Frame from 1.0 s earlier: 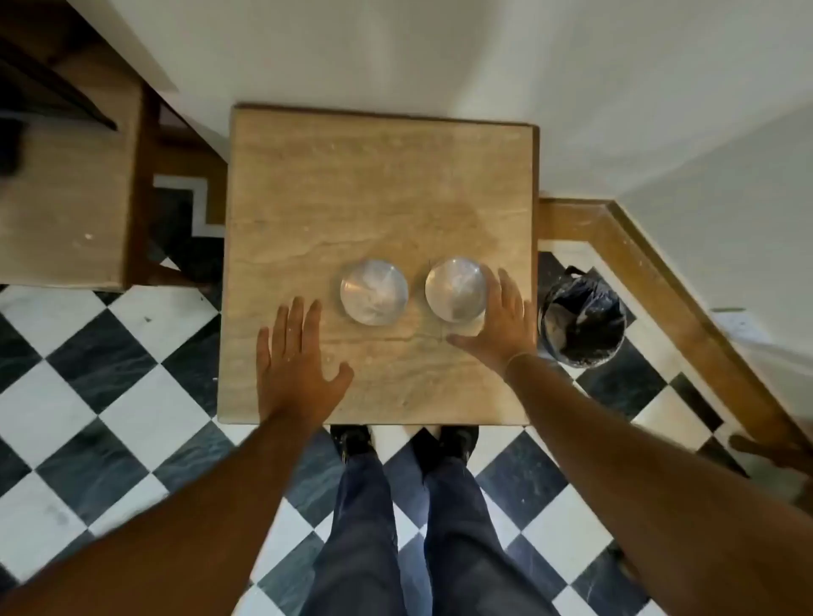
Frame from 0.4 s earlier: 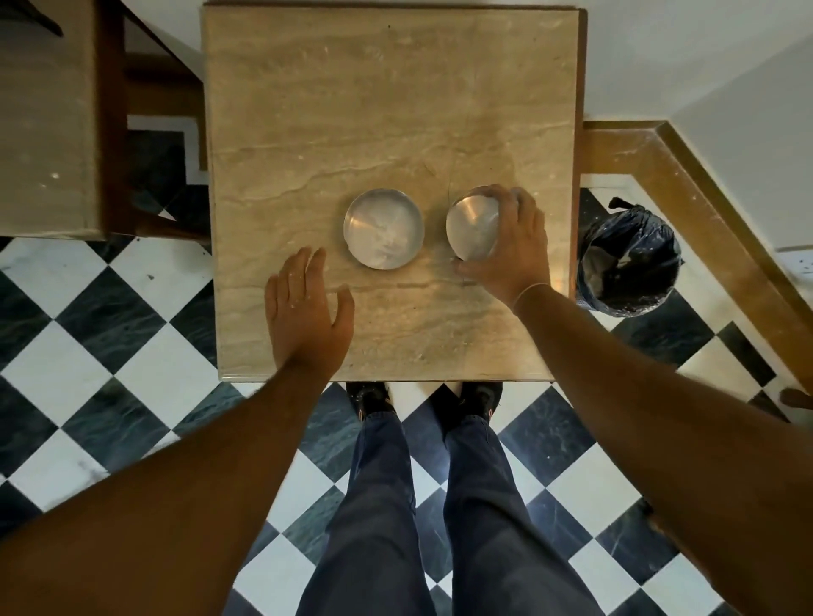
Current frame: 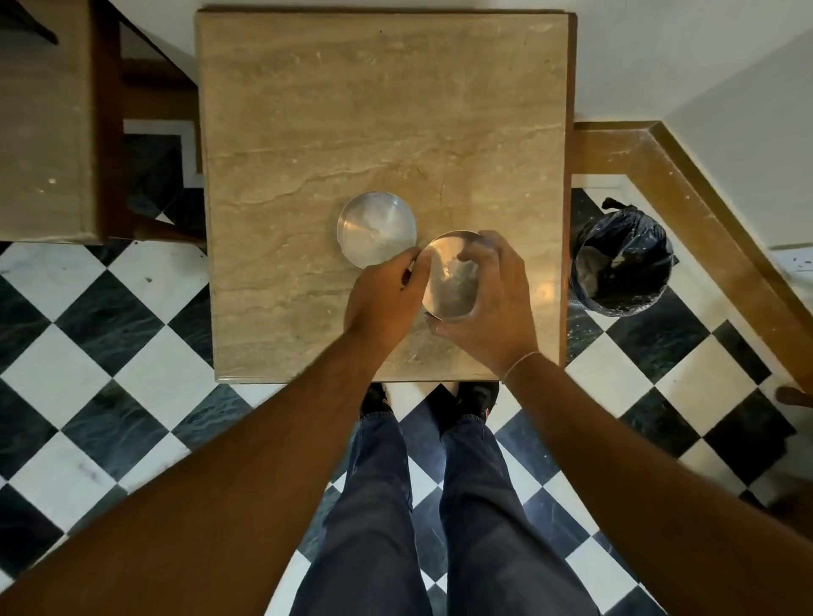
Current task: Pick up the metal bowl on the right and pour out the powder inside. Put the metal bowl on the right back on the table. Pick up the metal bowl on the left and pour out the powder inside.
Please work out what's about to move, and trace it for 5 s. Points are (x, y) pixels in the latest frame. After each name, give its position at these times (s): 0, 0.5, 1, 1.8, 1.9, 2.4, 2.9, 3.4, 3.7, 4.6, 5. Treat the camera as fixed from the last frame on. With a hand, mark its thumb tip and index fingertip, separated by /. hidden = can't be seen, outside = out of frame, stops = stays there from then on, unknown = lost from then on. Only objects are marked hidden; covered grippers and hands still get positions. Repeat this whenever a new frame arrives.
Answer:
round metal bowl: (460, 274) (513, 312) (676, 263) (680, 221) (651, 260) (573, 251) (493, 238) (482, 238) stops
round metal bowl: (376, 230) (376, 230) (376, 230) (376, 230) (376, 230) (376, 230) (376, 230) (379, 234) (409, 252) (670, 251) (705, 226)
left hand: (425, 252)/(427, 284) (469, 281)/(470, 281) (406, 284)/(381, 239) (350, 289)/(313, 251) (354, 293)/(318, 254) (406, 285)/(338, 223) (407, 272)/(352, 197) (414, 272)/(358, 191) (446, 293)/(386, 194) (351, 275)/(316, 234) (350, 272)/(318, 233)
right hand: (427, 319)/(462, 255) (545, 264)/(480, 288) (665, 233)/(678, 224) (633, 226)/(700, 203) (619, 256)/(680, 236) (621, 217)/(573, 222) (517, 193)/(507, 215) (508, 200)/(512, 237) (508, 203)/(507, 211) (638, 237)/(713, 217) (653, 231)/(733, 201)

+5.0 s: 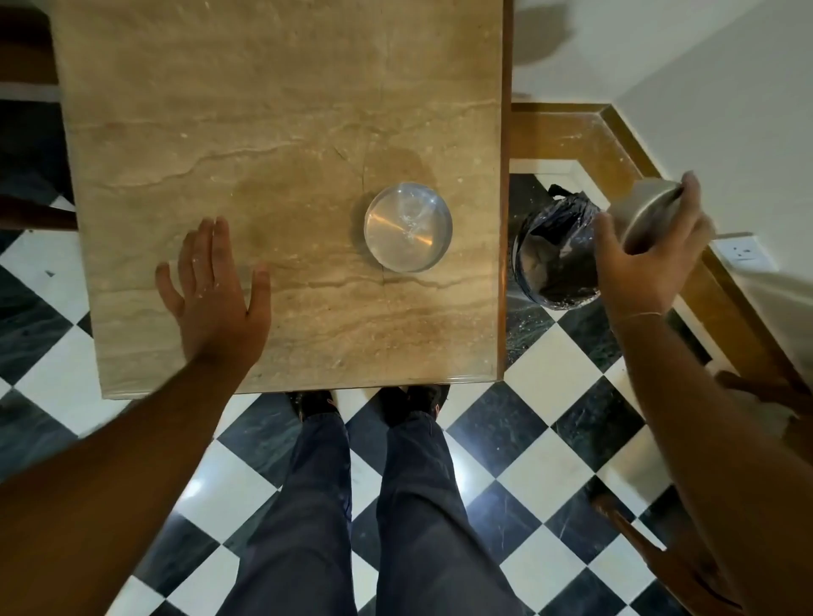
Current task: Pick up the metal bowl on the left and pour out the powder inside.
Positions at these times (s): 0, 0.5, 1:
round metal bowl: (644, 216) (605, 204) (545, 200)
left hand: (253, 268)/(210, 222) (244, 284)/(201, 241) (336, 278)/(270, 205)
right hand: (591, 222)/(672, 189) (564, 192)/(640, 178) (587, 162)/(524, 188)

